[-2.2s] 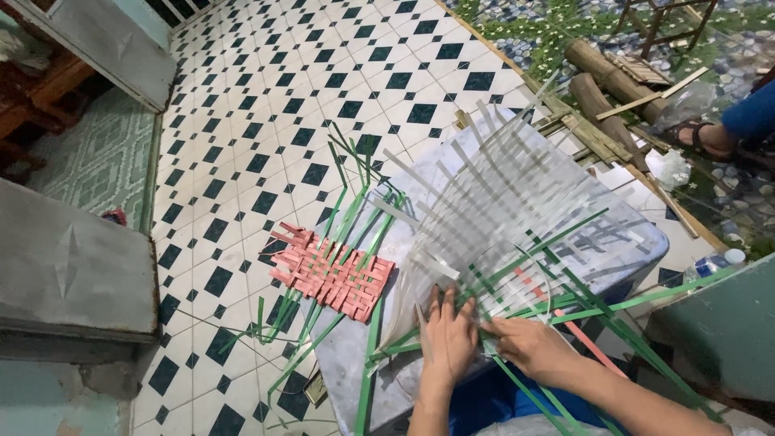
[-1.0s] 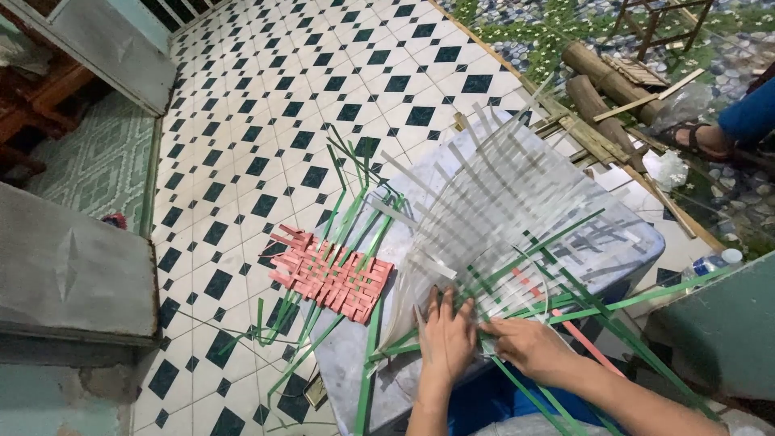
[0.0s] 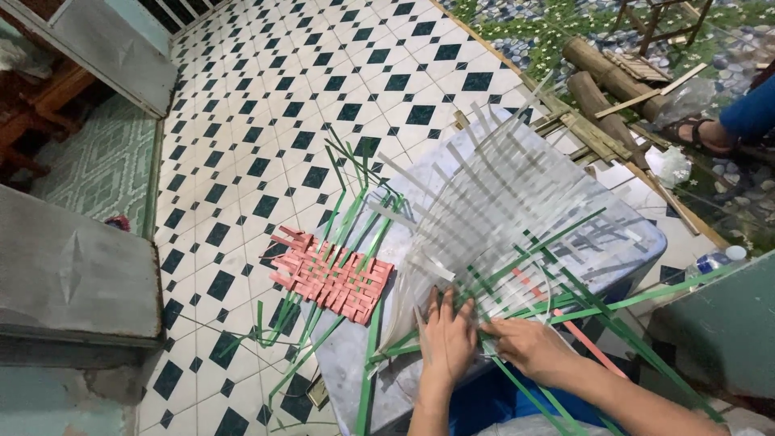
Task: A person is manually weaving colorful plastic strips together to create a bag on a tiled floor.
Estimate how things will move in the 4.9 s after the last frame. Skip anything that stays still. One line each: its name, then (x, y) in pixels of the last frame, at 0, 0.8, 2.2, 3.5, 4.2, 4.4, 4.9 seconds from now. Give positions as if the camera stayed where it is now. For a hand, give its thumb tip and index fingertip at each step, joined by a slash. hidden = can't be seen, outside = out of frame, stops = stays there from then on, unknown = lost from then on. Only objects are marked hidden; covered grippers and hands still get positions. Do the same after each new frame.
left hand: (472, 326)/(472, 301) (474, 326)/(474, 301) (472, 326)/(472, 299) (473, 327)/(473, 301) (484, 334)/(472, 299) (485, 335)/(472, 300) (456, 320)/(460, 300)
right hand: (495, 350)/(499, 348) (496, 351)/(501, 350) (496, 350)/(499, 348) (495, 344)/(482, 331) (512, 340)/(507, 331) (534, 326)/(527, 328) (537, 325)/(529, 322)

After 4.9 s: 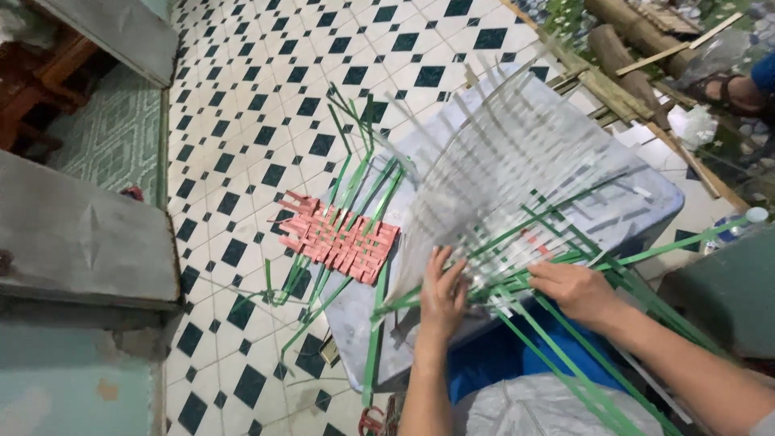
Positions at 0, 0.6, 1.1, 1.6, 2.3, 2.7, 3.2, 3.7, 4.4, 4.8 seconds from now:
white and green woven plastic strip panel: (509, 194) (507, 201) (507, 201) (509, 199) (507, 198) (507, 199) (508, 196) (510, 186) (503, 183) (500, 180)
left hand: (461, 279)/(465, 260) (454, 312)/(442, 305) (465, 291)/(452, 295) (463, 303)/(450, 308) (458, 298)/(445, 301) (458, 299)/(446, 303) (459, 300)/(444, 306) (456, 288)/(442, 280) (464, 301)/(415, 285) (461, 295)/(436, 269)
right hand: (543, 285)/(535, 282) (565, 287)/(534, 282) (521, 334)/(512, 329) (576, 355)/(548, 336) unknown

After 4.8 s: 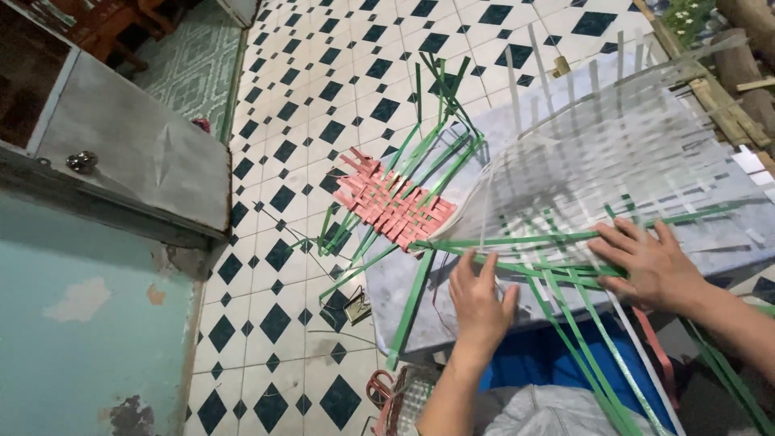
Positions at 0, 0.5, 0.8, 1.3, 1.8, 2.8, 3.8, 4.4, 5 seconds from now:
white and green woven plastic strip panel: (586, 177) (588, 188) (590, 185) (587, 183) (584, 179) (579, 189) (584, 193) (586, 187) (584, 184)
left hand: (513, 287)/(494, 255) (510, 279)/(517, 248) (516, 279)/(518, 251) (513, 283)/(521, 250) (514, 282)/(521, 250) (533, 319)/(529, 296) (519, 302)/(511, 274) stops
right hand: (601, 281)/(589, 241) (615, 259)/(596, 227) (626, 253)/(601, 237) (656, 259)/(617, 246) (683, 273)/(613, 251) (646, 320)/(614, 291) (635, 252)/(620, 243) (629, 305)/(614, 287) (632, 317)/(617, 298)

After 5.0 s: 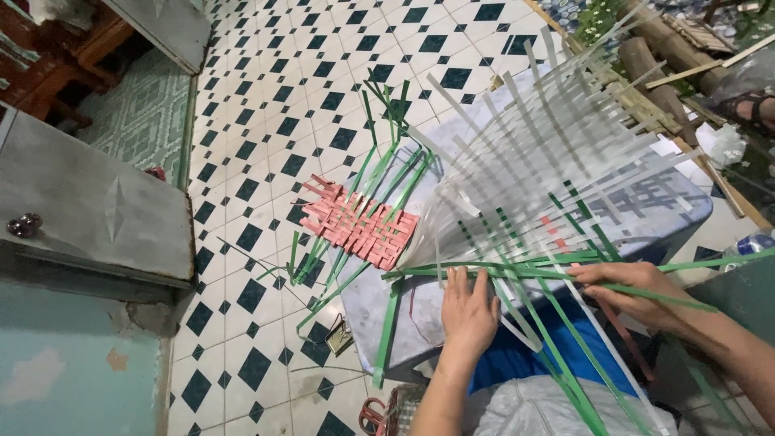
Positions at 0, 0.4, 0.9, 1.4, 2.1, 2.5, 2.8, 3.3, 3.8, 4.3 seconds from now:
left hand: (495, 299)/(482, 272) (498, 298)/(478, 265) (496, 299)/(476, 263) (494, 300)/(475, 260) (487, 298)/(476, 268) (490, 297)/(477, 264) (490, 300)/(480, 261) (489, 278)/(483, 258) (501, 275)/(492, 251) (504, 275)/(498, 247)
right hand: (590, 295)/(575, 280) (587, 285)/(569, 268) (584, 278)/(575, 269) (588, 296)/(576, 281) (582, 296)/(573, 280) (580, 287)/(570, 277) (582, 293)/(574, 278) (591, 276)/(580, 257) (618, 279)/(601, 247) (649, 283)/(612, 242)

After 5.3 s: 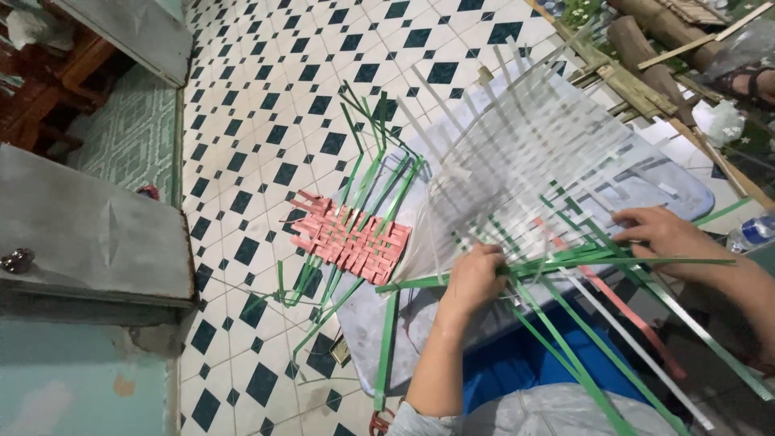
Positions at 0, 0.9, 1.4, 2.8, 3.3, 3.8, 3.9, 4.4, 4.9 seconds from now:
left hand: (499, 279)/(499, 271) (502, 280)/(502, 264) (506, 284)/(507, 262) (511, 280)/(509, 263) (511, 281)/(509, 263) (510, 281)/(509, 261) (510, 281)/(508, 261) (511, 279)/(509, 259) (542, 280)/(539, 245)
right hand: (635, 247)/(617, 241) (614, 244)/(613, 243) (617, 240)/(620, 244) (612, 235)/(610, 232) (615, 235)/(617, 228) (613, 235)/(611, 233) stops

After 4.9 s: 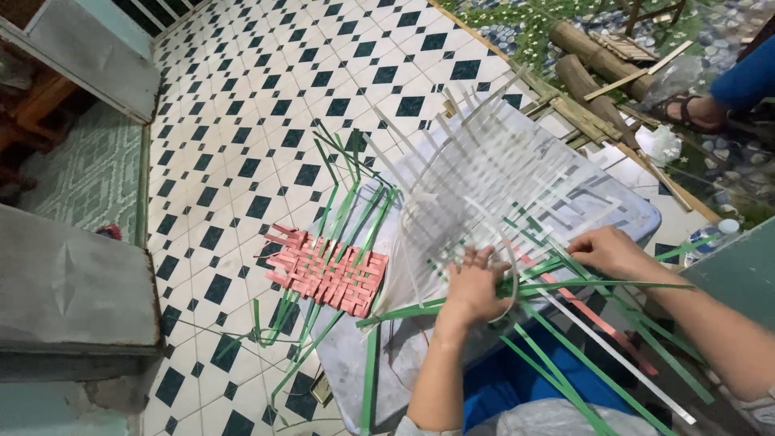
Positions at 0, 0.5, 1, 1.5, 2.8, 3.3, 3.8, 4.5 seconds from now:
left hand: (515, 301)/(510, 267) (525, 307)/(513, 264) (523, 305)/(519, 265) (527, 305)/(519, 265) (523, 304)/(526, 264) (528, 302)/(529, 266) (524, 306)/(521, 267) (530, 310)/(523, 270)
right hand: (572, 257)/(566, 257) (576, 256)/(574, 256) (576, 257)/(569, 255) (574, 254)/(569, 253) (579, 255)/(586, 261) (608, 224)/(614, 230) (555, 260)/(554, 259) (543, 266)/(544, 260)

